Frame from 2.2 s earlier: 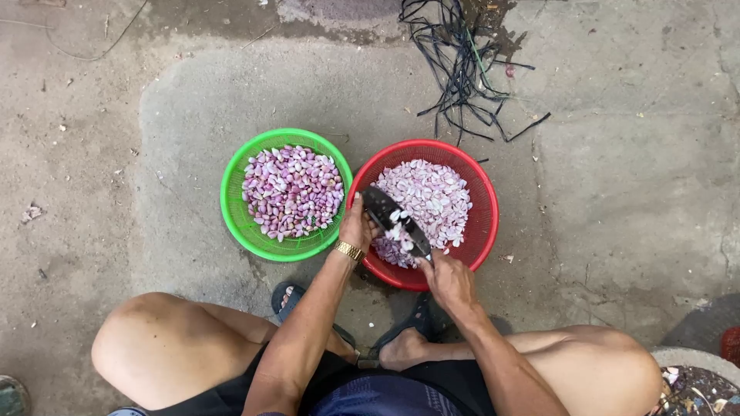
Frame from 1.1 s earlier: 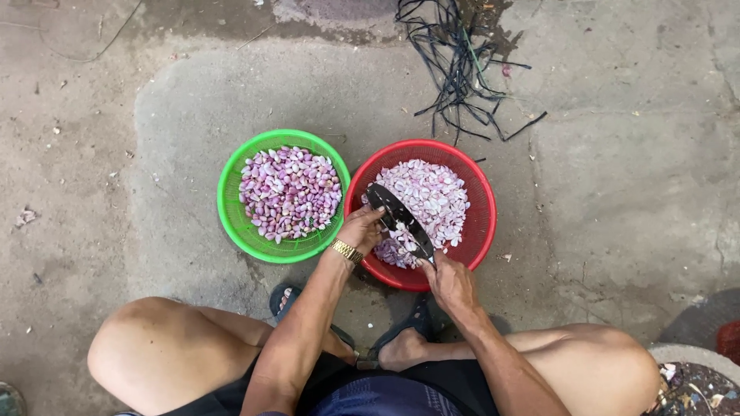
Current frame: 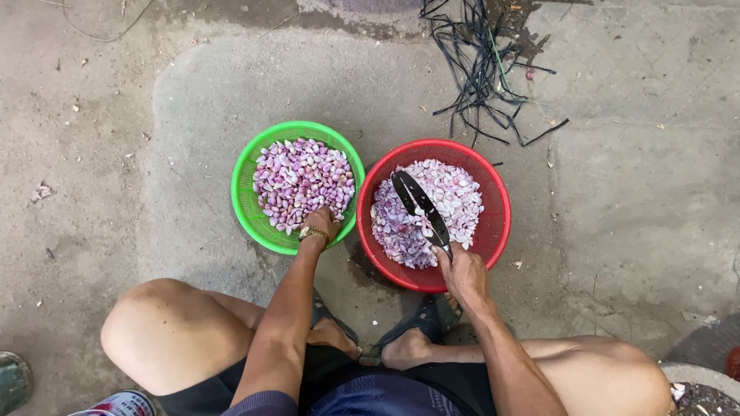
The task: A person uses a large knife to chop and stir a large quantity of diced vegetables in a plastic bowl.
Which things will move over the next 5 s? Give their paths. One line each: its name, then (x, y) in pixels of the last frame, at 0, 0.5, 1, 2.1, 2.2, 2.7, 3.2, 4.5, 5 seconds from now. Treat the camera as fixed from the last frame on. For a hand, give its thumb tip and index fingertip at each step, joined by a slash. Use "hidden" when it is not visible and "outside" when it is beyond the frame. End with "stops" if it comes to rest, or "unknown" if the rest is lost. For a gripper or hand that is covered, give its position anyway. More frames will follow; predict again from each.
large black slicing knife: (422, 209) (419, 207) (425, 209) (434, 201) (433, 204) (426, 209) (422, 211) (419, 213) (457, 202)
left hand: (339, 222)/(332, 220) (352, 186)/(353, 185) (400, 197)/(403, 207) (392, 202)/(391, 192) (346, 194)/(348, 187) (322, 204)/(316, 200) (318, 196)/(315, 190) (390, 196)/(395, 206) (375, 199)/(374, 195)
right hand: (438, 249)/(445, 255) (435, 251)/(444, 257) (438, 253)/(448, 254) (445, 247)/(452, 255) (444, 248)/(451, 256) (438, 248)/(449, 251) (437, 249)/(447, 251) (433, 254)/(440, 258) (460, 249)/(464, 253)

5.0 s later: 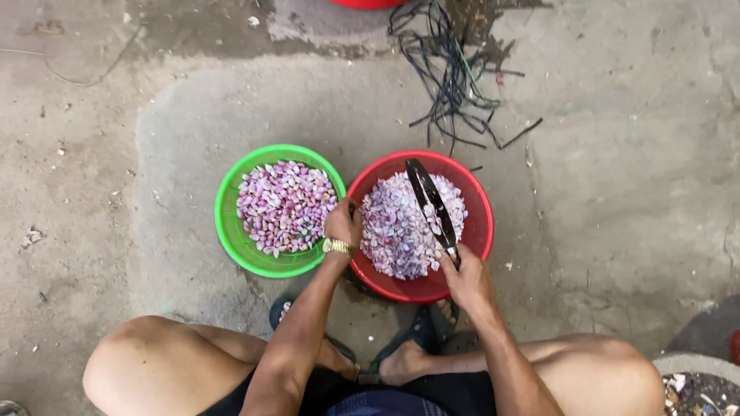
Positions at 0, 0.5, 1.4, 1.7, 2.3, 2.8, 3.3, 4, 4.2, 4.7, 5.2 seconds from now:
large black slicing knife: (434, 207) (430, 194) (400, 228) (403, 224) (407, 226) (393, 239) (395, 228) (412, 217) (396, 231) (394, 230) (404, 218)
left hand: (357, 212)/(356, 207) (390, 222)/(391, 215) (372, 218)/(377, 226) (381, 218)/(381, 221) (377, 221)/(384, 229) (353, 203)/(368, 207) (383, 220)/(383, 225) (392, 220)/(396, 226) (384, 216)/(378, 221) (382, 208)/(382, 212) (315, 220)/(314, 221)
right hand: (441, 254)/(446, 257) (441, 244)/(446, 248) (420, 270)/(427, 274) (421, 269)/(427, 274) (422, 270)/(430, 279) (414, 279)/(426, 282) (418, 272)/(428, 275) (426, 261)/(435, 268) (416, 277)/(426, 280) (417, 273)/(426, 278) (422, 262)/(428, 267)

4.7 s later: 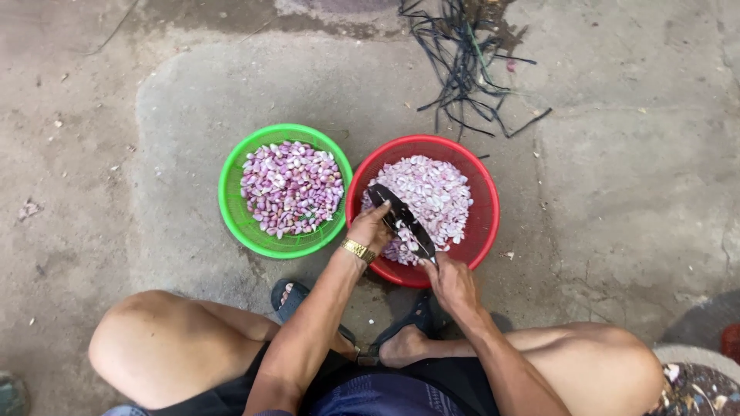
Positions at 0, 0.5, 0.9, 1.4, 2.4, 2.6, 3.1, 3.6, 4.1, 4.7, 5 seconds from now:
large black slicing knife: (404, 221) (415, 209) (410, 212) (391, 222) (405, 215) (403, 213) (404, 214) (417, 205) (410, 207) (402, 214) (405, 214)
left hand: (393, 198)/(392, 201) (321, 207)/(318, 208) (326, 223)/(314, 224) (346, 187)/(356, 200) (393, 203)/(382, 210) (390, 204)/(387, 213) (386, 201)/(384, 206) (396, 205)/(391, 202) (319, 227)/(302, 222) (333, 229)/(331, 226) (334, 227)/(332, 226)
right hand: (425, 264)/(433, 270) (432, 254)/(436, 260) (427, 252)/(435, 258) (416, 265)/(424, 262) (424, 262)/(433, 264) (423, 259)/(433, 258) (422, 261)/(431, 264) (432, 251)/(439, 255) (429, 247)/(435, 253) (423, 256)/(431, 252) (424, 255)/(432, 254)

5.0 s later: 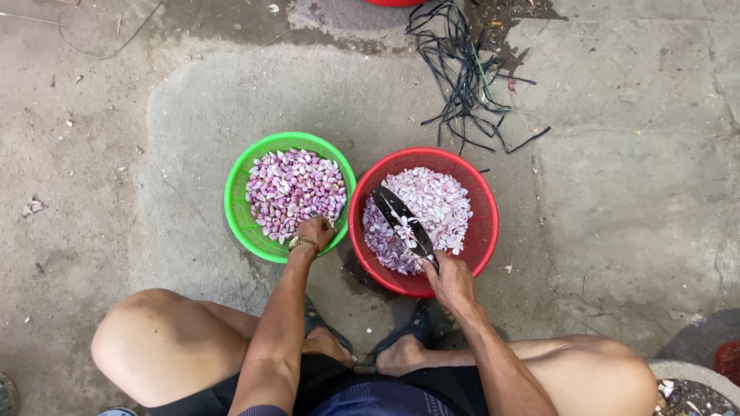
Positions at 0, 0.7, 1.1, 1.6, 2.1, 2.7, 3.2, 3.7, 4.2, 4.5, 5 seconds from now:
left hand: (334, 234)/(333, 233) (361, 194)/(375, 196) (393, 214)/(402, 221) (397, 221)/(398, 223) (315, 228)/(307, 226) (328, 212)/(325, 211) (372, 202)/(370, 214) (395, 214)/(398, 221) (392, 209)/(393, 212) (381, 210)/(382, 221) (389, 209)/(384, 218)

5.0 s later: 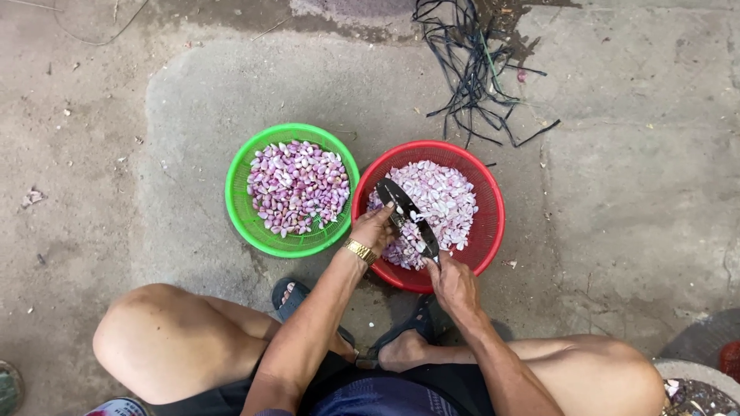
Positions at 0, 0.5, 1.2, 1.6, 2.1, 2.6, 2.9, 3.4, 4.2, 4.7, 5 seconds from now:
left hand: (394, 205)/(388, 214) (322, 225)/(316, 223) (364, 191)/(361, 197) (391, 206)/(405, 216) (399, 203)/(397, 211) (350, 192)/(350, 188) (290, 219)/(270, 199) (311, 210)/(309, 211) (354, 198)/(352, 192) (367, 204)/(365, 207) (367, 194)/(370, 206)

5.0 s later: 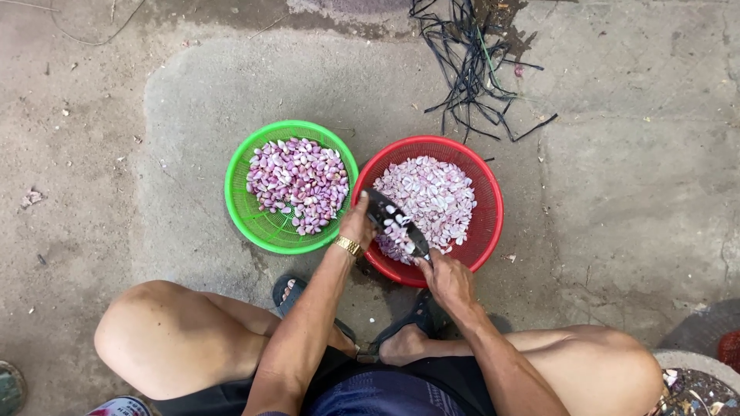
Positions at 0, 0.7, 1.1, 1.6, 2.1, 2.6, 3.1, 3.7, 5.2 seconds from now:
large black slicing knife: (400, 224) (407, 215) (423, 204) (404, 216) (417, 207) (415, 207) (415, 205) (398, 221) (408, 214)
left hand: (365, 191)/(369, 203) (389, 205)/(386, 212) (397, 212)/(397, 206) (389, 200)/(388, 204) (316, 225)/(310, 220) (326, 191)/(325, 190) (371, 195)/(375, 192) (375, 198)/(375, 195) (395, 204)/(389, 212)
right hand: (417, 265)/(427, 261) (427, 259)/(436, 259) (434, 249)/(439, 257) (425, 258)/(433, 260) (431, 251)/(437, 253) (429, 250)/(437, 254) (430, 251)/(436, 255) (421, 263)/(428, 263) (426, 261)/(436, 266)

